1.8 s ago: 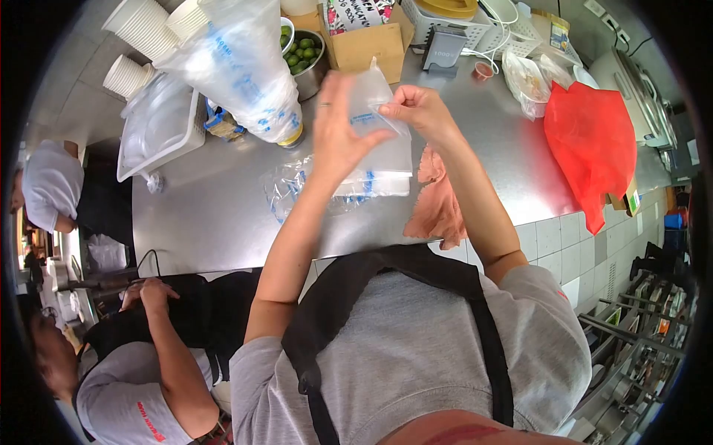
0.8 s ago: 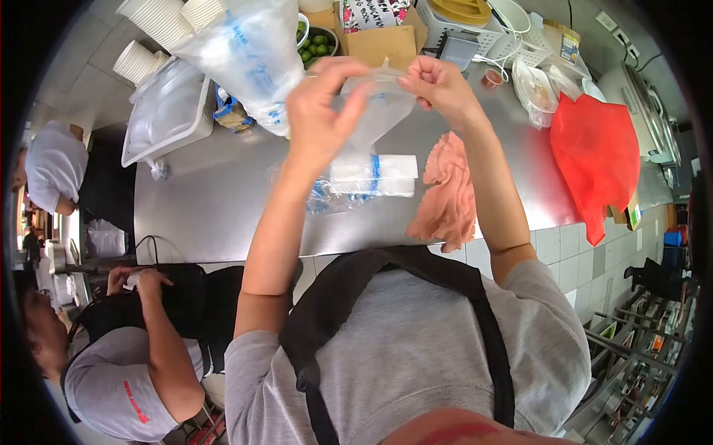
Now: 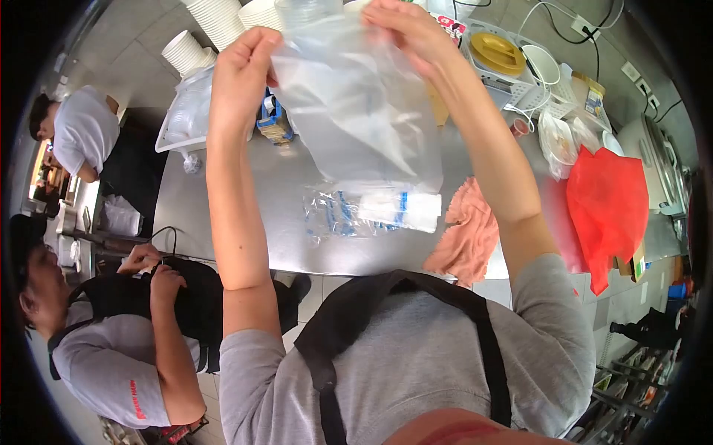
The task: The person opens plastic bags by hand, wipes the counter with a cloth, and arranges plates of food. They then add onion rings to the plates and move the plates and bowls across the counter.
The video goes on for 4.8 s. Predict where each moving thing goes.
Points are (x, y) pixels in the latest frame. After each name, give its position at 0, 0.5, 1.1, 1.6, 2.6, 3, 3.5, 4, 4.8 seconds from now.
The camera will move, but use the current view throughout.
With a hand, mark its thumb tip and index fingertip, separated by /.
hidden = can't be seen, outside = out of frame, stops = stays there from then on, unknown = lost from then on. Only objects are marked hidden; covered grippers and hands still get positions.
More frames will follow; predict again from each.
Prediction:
clear plastic bag: (356, 111) (330, 111) (324, 106) (333, 117) (418, 130) (437, 169) (422, 158) (405, 152) (405, 152)
pink cloth: (466, 234) (466, 234) (466, 234) (466, 234) (466, 234) (466, 234) (466, 234) (463, 210) (476, 230)
left hand: (275, 34)/(287, 39) (280, 76)/(288, 67) (302, 78)/(297, 65) (332, 118)/(313, 101) (404, 115)/(404, 118) (422, 159)/(423, 153) (421, 196)/(431, 174) (456, 169)/(465, 155) (487, 145)/(486, 146)
right hand: (372, 11)/(361, 20) (328, 42)/(324, 52) (334, 82)/(329, 73) (379, 102)/(368, 99) (452, 155)/(442, 149) (452, 157)/(447, 159) (446, 188)/(453, 183) (453, 217)/(465, 197) (540, 263)/(535, 258)

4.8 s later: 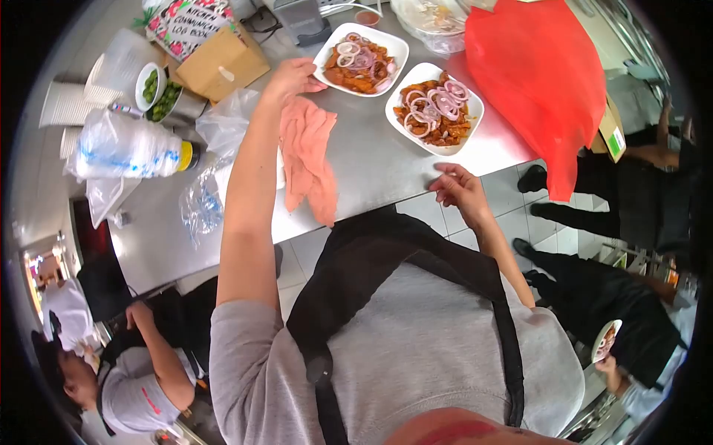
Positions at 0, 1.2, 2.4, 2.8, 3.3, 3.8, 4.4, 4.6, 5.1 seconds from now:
white square plate of food with onion rings: (360, 60) (267, 156) (253, 324) (232, 375) (212, 377) (167, 312) (130, 263) (128, 239) (130, 245)
white square plate of food with onion rings: (435, 109) (435, 109) (358, 110) (242, 222) (203, 274) (183, 241) (153, 223) (144, 211) (144, 214)
left hand: (317, 63)/(323, 62) (250, 198)/(253, 165) (280, 339)/(248, 311) (257, 379)/(231, 364) (237, 385)/(218, 374) (188, 323)/(177, 311) (142, 271)/(136, 264) (138, 253)/(142, 244) (185, 223)/(186, 213)
right hand: (442, 175)/(436, 169) (408, 191)/(412, 177) (391, 136)/(377, 131) (286, 230)/(276, 212) (229, 279)/(222, 266) (199, 240)/(192, 228) (161, 229)/(159, 223) (144, 220)/(157, 209) (307, 173)/(317, 161)

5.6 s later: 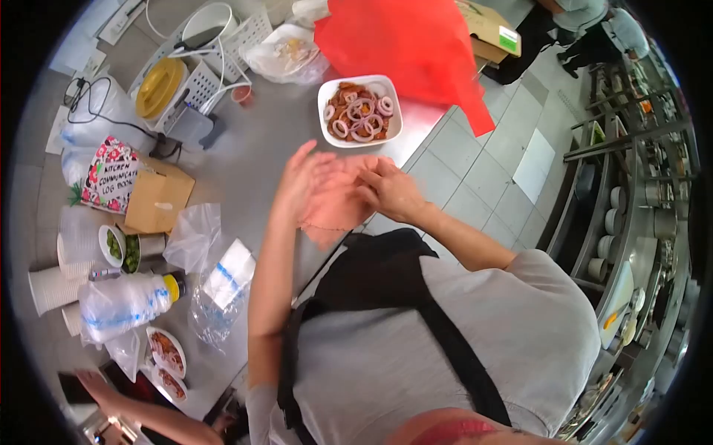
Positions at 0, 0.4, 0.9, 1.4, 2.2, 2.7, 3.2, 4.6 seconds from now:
pink cloth: (340, 202) (333, 213) (378, 130) (295, 122) (231, 250) (210, 318) (211, 316) (217, 325)
white square plate of food with onion rings: (360, 111) (357, 111) (280, 145) (249, 241) (237, 361) (226, 368) (219, 362) (300, 409)
left hand: (317, 151)/(316, 141) (336, 134)/(335, 122) (267, 187)/(265, 169) (262, 281)/(247, 264) (267, 381)/(251, 370) (255, 381)/(245, 376) (246, 372)/(238, 369) (326, 407)/(309, 412)
right hand: (362, 192)/(365, 178) (327, 220)/(327, 188) (382, 115)/(378, 114) (302, 136)/(292, 128) (261, 354)/(239, 354) (217, 325)/(196, 325) (211, 315)/(209, 316) (215, 328)/(208, 321)

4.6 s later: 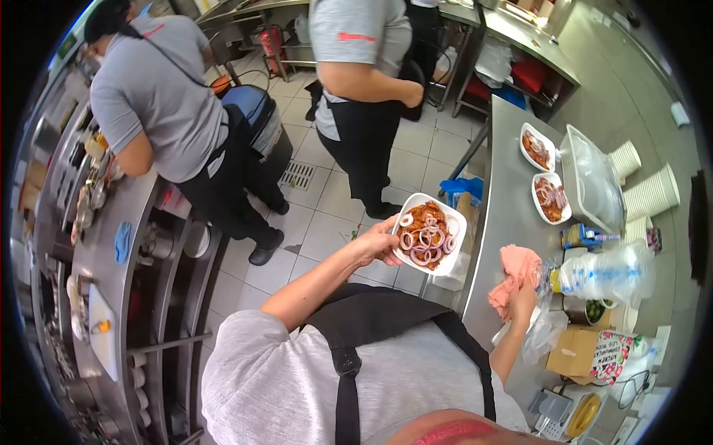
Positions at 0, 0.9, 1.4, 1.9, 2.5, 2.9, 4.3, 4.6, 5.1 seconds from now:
pink cloth: (515, 276) (528, 287) stops
white square plate of food with onion rings: (537, 148) (537, 148) (537, 148) (537, 148) (537, 148) (537, 148) (537, 148) (537, 148) (551, 162)
white square plate of food with onion rings: (428, 234) (277, 212) (266, 174) (268, 155) (268, 165) (263, 154) (461, 89) (508, 115) (534, 124)
left hand: (398, 243)/(409, 213) (253, 230)/(261, 205) (249, 198)/(253, 178) (247, 178)/(254, 159) (247, 192)/(251, 171) (246, 175)/(247, 160) (443, 76)/(458, 80) (496, 104)/(506, 106) (520, 112)/(527, 118)
right hand: (517, 276)/(523, 276) (383, 241)/(395, 234) (376, 285)/(386, 280) (328, 238)/(335, 232) (339, 205)/(346, 207) (369, 212)/(377, 215) (485, 157)/(484, 160) (528, 165)/(532, 180) (542, 168)/(542, 178)

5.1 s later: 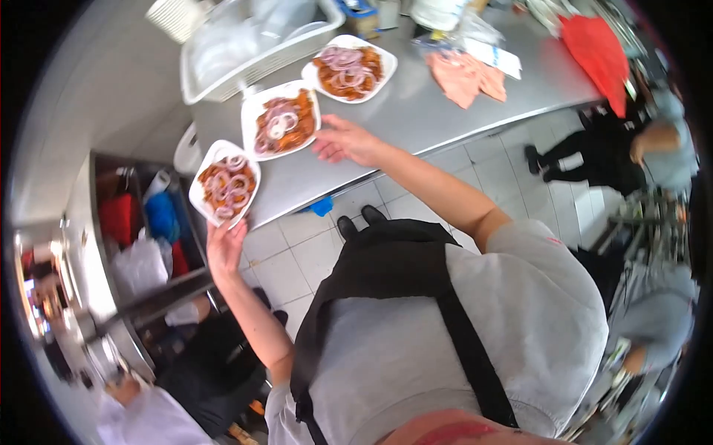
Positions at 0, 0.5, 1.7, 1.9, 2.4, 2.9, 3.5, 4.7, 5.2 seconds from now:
pink cloth: (466, 77) (466, 77) (469, 96) (466, 94) (452, 98) (450, 82) (458, 93) stops
white square plate of food with onion rings: (349, 69) (349, 69) (355, 65) (356, 63) (353, 67) (387, 88) stops
white square plate of food with onion rings: (225, 184) (222, 161) stops
left hand: (229, 219)/(220, 201) (206, 193)/(209, 174) (371, 97)/(363, 89) (370, 88)/(361, 81) (357, 91)/(351, 82) (379, 121)/(371, 114) (281, 296)/(303, 305) outside outside
right hand: (317, 130)/(316, 122) (404, 88)/(397, 90) (457, 121)/(452, 116) (449, 119)/(448, 114) (430, 119)/(426, 106) (423, 76)/(412, 67) (294, 165)/(284, 156) (285, 442)/(283, 442) outside

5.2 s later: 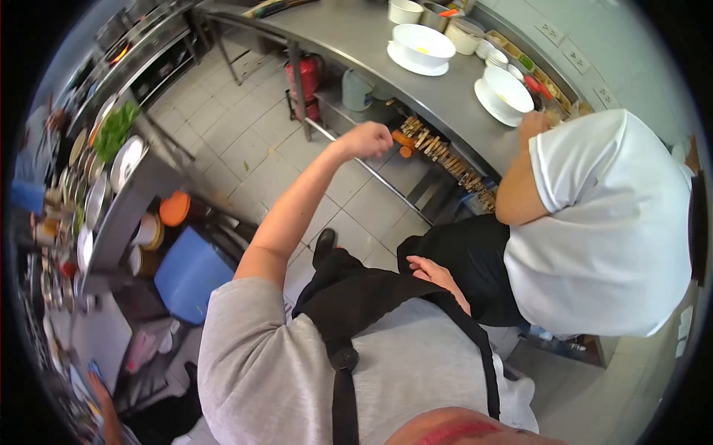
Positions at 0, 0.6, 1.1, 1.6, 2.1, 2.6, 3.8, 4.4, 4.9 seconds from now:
white square plate of food with onion rings: outside outside outside outside outside outside outside outside (454, 420)
white bowl on a saucer: (421, 49) (423, 43) (405, 45) (367, 33) (391, 25) stops
white bowl on a saucer: (505, 95) (505, 95) (506, 92) (474, 67) (467, 63) stops
left hand: (386, 143)/(389, 143) (397, 52)/(397, 55) (385, 41)/(385, 44) (341, 19)/(341, 20) (448, 17)/(453, 18) (526, 408)/(517, 416) outside outside (445, 406)/(460, 400)
right hand: (418, 267)/(415, 255) (478, 123)/(478, 124) (508, 120)/(518, 123) (475, 97)/(492, 102) (481, 161)/(475, 176) (418, 403)/(417, 398) outside outside outside

